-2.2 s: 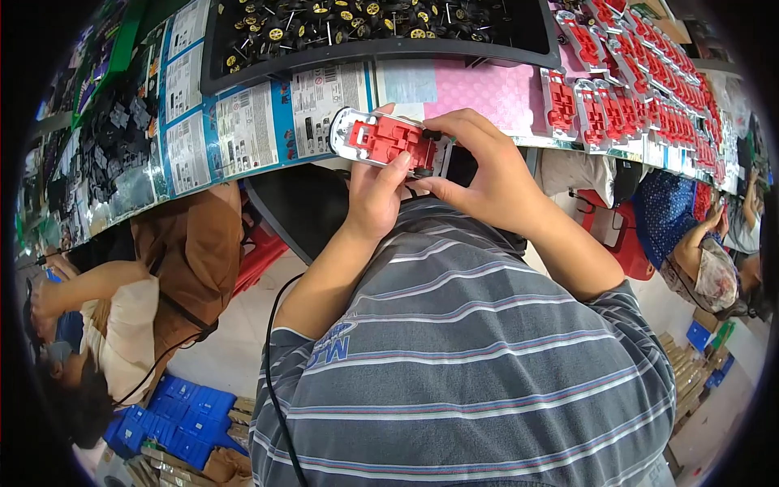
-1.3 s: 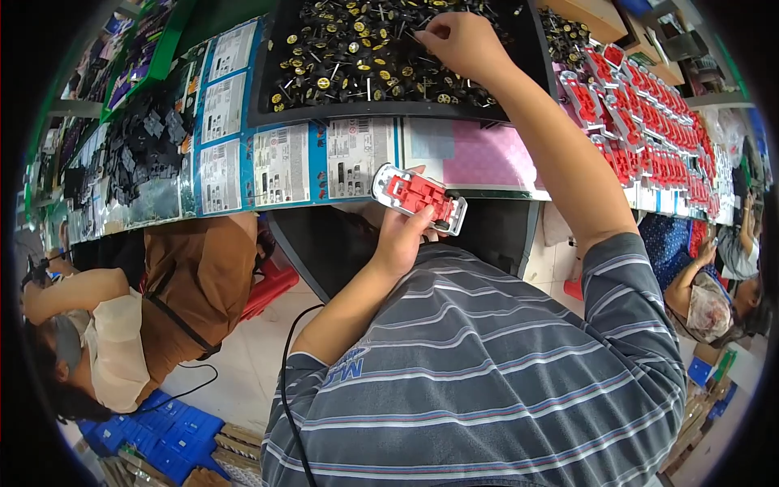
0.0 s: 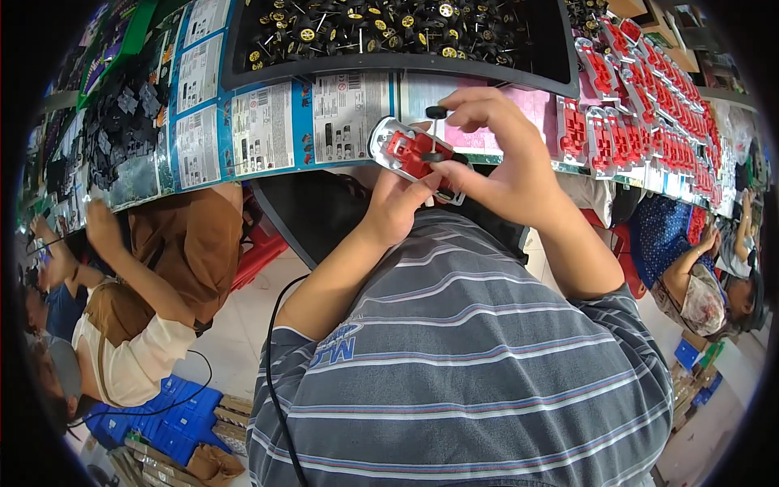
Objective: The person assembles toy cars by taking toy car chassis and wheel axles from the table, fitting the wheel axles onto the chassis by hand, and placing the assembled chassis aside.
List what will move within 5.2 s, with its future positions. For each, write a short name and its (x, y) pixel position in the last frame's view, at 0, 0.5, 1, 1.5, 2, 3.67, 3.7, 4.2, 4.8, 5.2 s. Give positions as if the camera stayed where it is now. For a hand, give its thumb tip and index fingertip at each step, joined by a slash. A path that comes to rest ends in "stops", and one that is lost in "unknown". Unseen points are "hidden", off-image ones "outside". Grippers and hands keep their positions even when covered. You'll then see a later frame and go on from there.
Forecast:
red and white toy car chassis: (414, 155) (426, 165) (411, 170) (417, 171) (417, 173) (395, 164) (396, 162) (410, 163) (404, 169) (404, 171)
axle with black wheels: (452, 178) (452, 180) (452, 183) (452, 185) (452, 188) (428, 175) (429, 173) (443, 177) (439, 181) (438, 182)
axle with black wheels: (435, 134) (409, 156) (462, 166) (466, 190) (463, 190) hidden hidden hidden hidden hidden
axle with black wheels: hidden hidden hidden hidden hidden (505, 14) (514, 15) (475, 127) (454, 181) (452, 183)
left hand: (434, 176)/(429, 129) (445, 199)/(452, 176) (428, 182)/(418, 133) (426, 188)/(414, 134) (426, 190)/(411, 133) (400, 177)/(393, 132) (399, 176)/(392, 132) (419, 178)/(410, 130) (415, 185)/(400, 132) (414, 187)/(400, 133)
right hand: (449, 167)/(457, 123) (418, 185)/(423, 136) (467, 196)/(477, 137) (470, 219)/(480, 164) (469, 220)/(478, 167) (512, 17)/(514, 9) (515, 14)/(519, 5) (473, 156)/(496, 121) (453, 211)/(469, 171) (452, 214)/(468, 172)

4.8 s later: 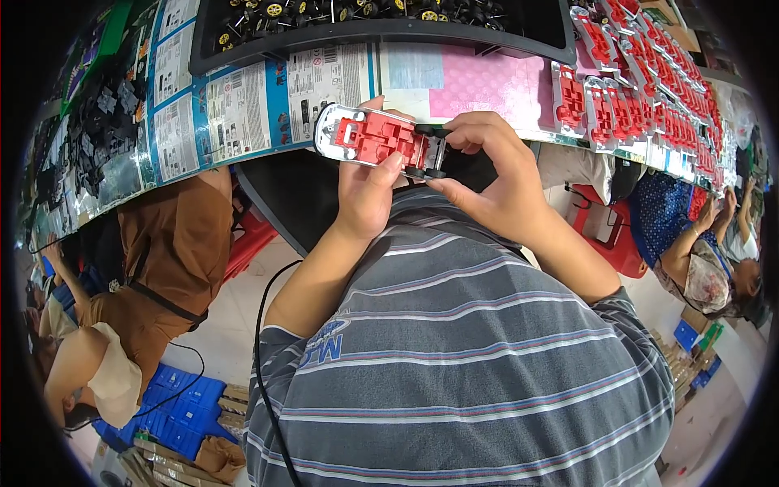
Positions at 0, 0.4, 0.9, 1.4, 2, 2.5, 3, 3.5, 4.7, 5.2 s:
red and white toy car chassis: (379, 140) (377, 141) (377, 141) (394, 136) (240, 123) (159, 142) (143, 148) stops
red and white toy car chassis: (567, 96) (567, 96) (567, 96) (567, 96) (567, 96) (570, 97) (473, 122) (356, 124) (377, 128) (371, 136)
axle with black wheels: (419, 151) (417, 152) (418, 151) (340, 132) (269, 122) (172, 150) (146, 160) stops
axle with black wheels: (439, 152) (437, 155) (437, 154) (374, 129) (219, 116) hidden hidden hidden hidden hidden
left hand: (396, 158)/(380, 103) (396, 160)/(380, 104) (394, 159)/(378, 104) (417, 168)/(426, 147) (238, 125)/(242, 103) (146, 138)/(155, 137) (396, 158)/(420, 157) (371, 127)/(389, 108) (399, 141)/(388, 98) (400, 155)/(389, 102)
right hand: (440, 185)/(456, 140) (440, 188)/(455, 142) (441, 189)/(456, 143) (381, 158)/(386, 107) (534, 122)/(543, 106) (564, 130)/(564, 111) (498, 183)/(495, 176) outside (429, 164)/(433, 121) (427, 176)/(422, 112)

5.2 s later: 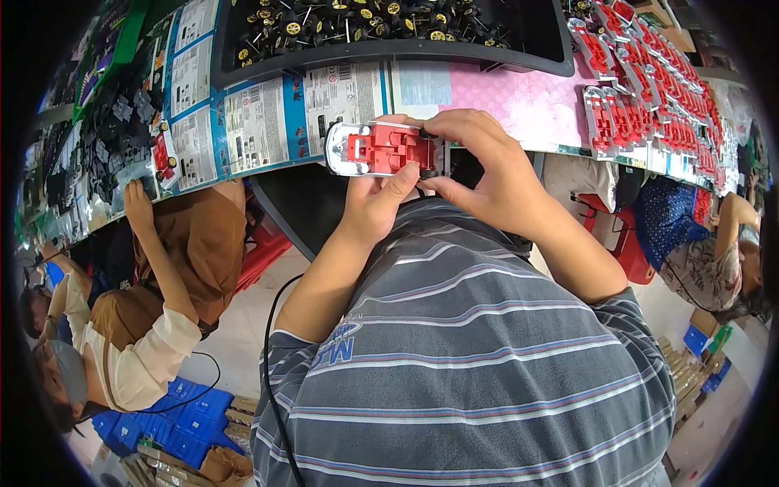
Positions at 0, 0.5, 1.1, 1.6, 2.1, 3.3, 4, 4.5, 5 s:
red and white toy car chassis: (386, 150) (395, 144) (395, 149) (387, 148) (394, 139) (392, 155) (408, 155) (392, 151) (402, 151)
axle with black wheels: (428, 152) (456, 144) (508, 16) hidden hidden hidden hidden hidden hidden
axle with black wheels: hidden hidden hidden outside (476, 115) (431, 163) hidden hidden hidden
axle with black wheels: hidden hidden hidden hidden hidden hidden hidden (485, 21) (442, 143)
left hand: (414, 167)/(402, 118) (412, 157)/(409, 118) (410, 158)/(405, 124) (401, 156)/(397, 123) (410, 147)/(406, 113) (414, 171)/(408, 128) (422, 159)/(419, 129) (411, 155)/(408, 127) (423, 159)/(416, 125)
right hand: (439, 187)/(434, 127) (454, 173)/(466, 115) (515, 26)/(508, 6) (505, 2)/outside (478, 116)/(474, 99) (435, 191)/(430, 138) outside (495, 25)/(501, 14) (448, 148)/(450, 136)

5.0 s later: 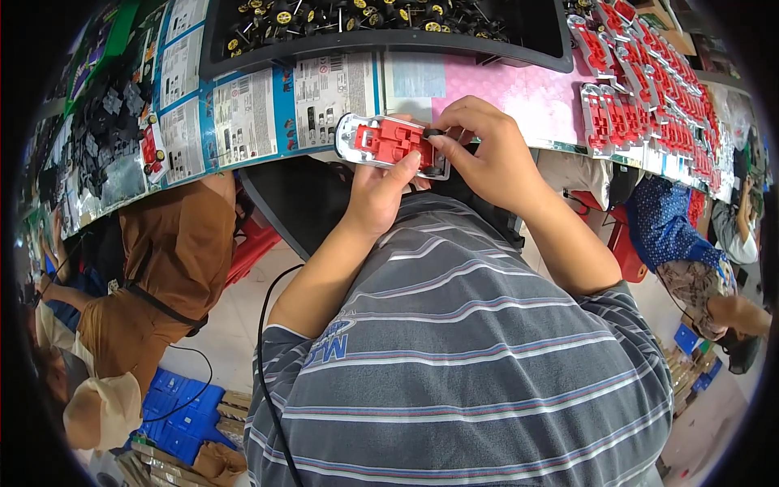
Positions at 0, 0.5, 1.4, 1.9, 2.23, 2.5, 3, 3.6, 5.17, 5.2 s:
axle with black wheels: (433, 138) (427, 141) (424, 155) (422, 159) (433, 152) (566, 50) hidden hidden hidden hidden
axle with black wheels: hidden hidden hidden hidden hidden hidden hidden (585, 3) (431, 150) (431, 150)
left hand: (413, 154)/(407, 118) (406, 159)/(402, 121) (407, 163)/(400, 122) (404, 168)/(394, 120) (406, 163)/(402, 121) (394, 161)/(396, 129) (401, 161)/(399, 126) (395, 157)/(396, 122) (413, 162)/(405, 116) (413, 164)/(405, 117)
right hand: (440, 143)/(442, 131) (433, 155)/(434, 127) (421, 189)/(423, 133) (425, 192)/(421, 133) (433, 184)/(438, 128) (549, 64)/(570, 42) outside (588, 4)/outside (432, 186)/(438, 126) (431, 187)/(436, 127)

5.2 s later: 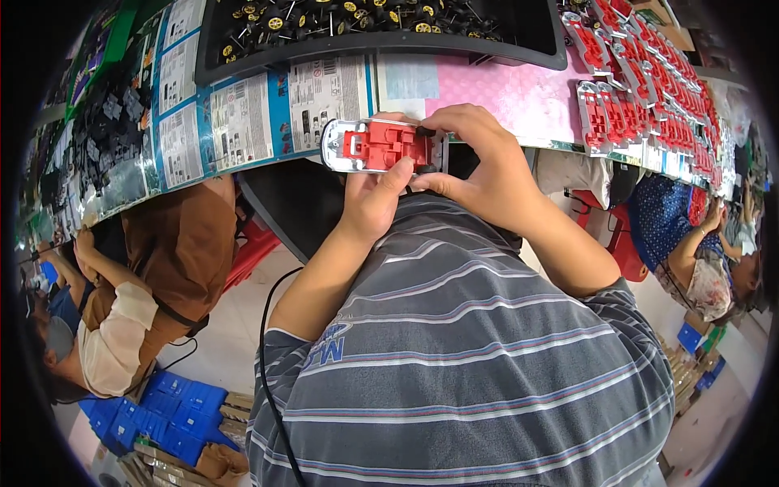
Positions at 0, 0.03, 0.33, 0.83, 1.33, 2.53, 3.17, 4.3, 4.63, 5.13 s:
axle with black wheels: (425, 150) (425, 150) (421, 155) (421, 161) (420, 159) (350, 153) (356, 143) (348, 147) (341, 152) (338, 151)
axle with black wheels: hidden hidden hidden hidden hidden hidden (576, 26) (421, 160) (417, 161) (414, 162)
left hand: (407, 162)/(400, 116) (407, 164)/(400, 117) (404, 167)/(399, 120) (404, 172)/(400, 127) (401, 169)/(395, 122) (404, 173)/(400, 134) (409, 162)/(405, 125) (402, 169)/(395, 123) (399, 173)/(391, 124) (396, 174)/(390, 123)
right hand: (427, 185)/(432, 125) (426, 187)/(429, 126) (423, 192)/(428, 131) (423, 200)/(428, 135) (424, 194)/(428, 128) (541, 30)/(547, 27) (571, 45)/(570, 40) (422, 196)/(429, 136) (420, 200)/(425, 138) (416, 208)/(418, 128)

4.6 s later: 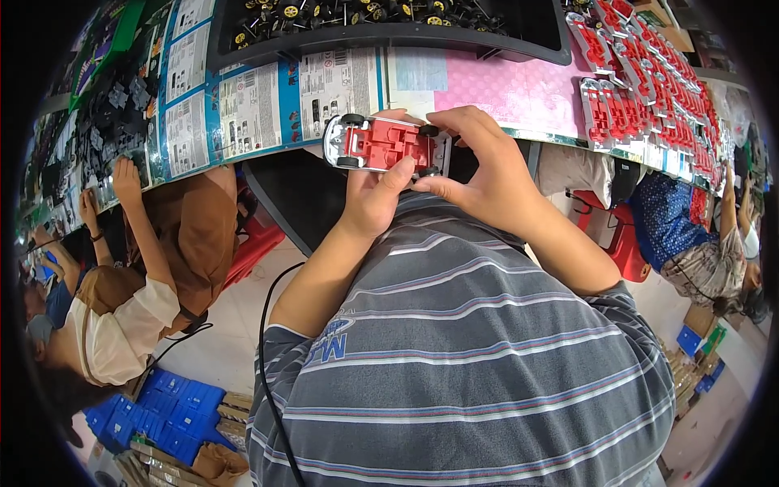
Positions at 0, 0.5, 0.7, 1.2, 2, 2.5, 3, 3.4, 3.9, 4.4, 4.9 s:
red and white toy car chassis: (386, 145) (385, 145) (384, 144) (379, 147) (376, 147) (379, 146) (379, 147) (375, 145) (367, 142) (248, 101) (183, 99)
axle with black wheels: (351, 140) (347, 140) (345, 139) (340, 149) (342, 151) (346, 147) (341, 148) (336, 148) (335, 145) (216, 110) (167, 91)
axle with black wheels: (426, 150) (423, 150) (423, 148) (421, 146) (418, 144) (422, 143) (430, 148) (432, 133) (411, 139) (274, 92) (199, 107)
left hand: (408, 161)/(400, 114) (405, 162)/(398, 113) (403, 161)/(398, 111) (406, 167)/(400, 120) (408, 160)/(393, 115) (409, 160)/(400, 113) (406, 161)/(397, 114) (398, 161)/(392, 116) (395, 158)/(384, 116) (237, 109)/(247, 91) (170, 97)/(183, 107)
right hand: (428, 189)/(434, 126) (425, 196)/(428, 117) (426, 196)/(431, 121) (429, 181)/(427, 159) (435, 176)/(435, 162) (426, 177)/(422, 159) (440, 177)/(436, 166) (441, 163)/(436, 150) (413, 168)/(411, 122) (474, 124)/(478, 94) (591, 122)/(607, 106)

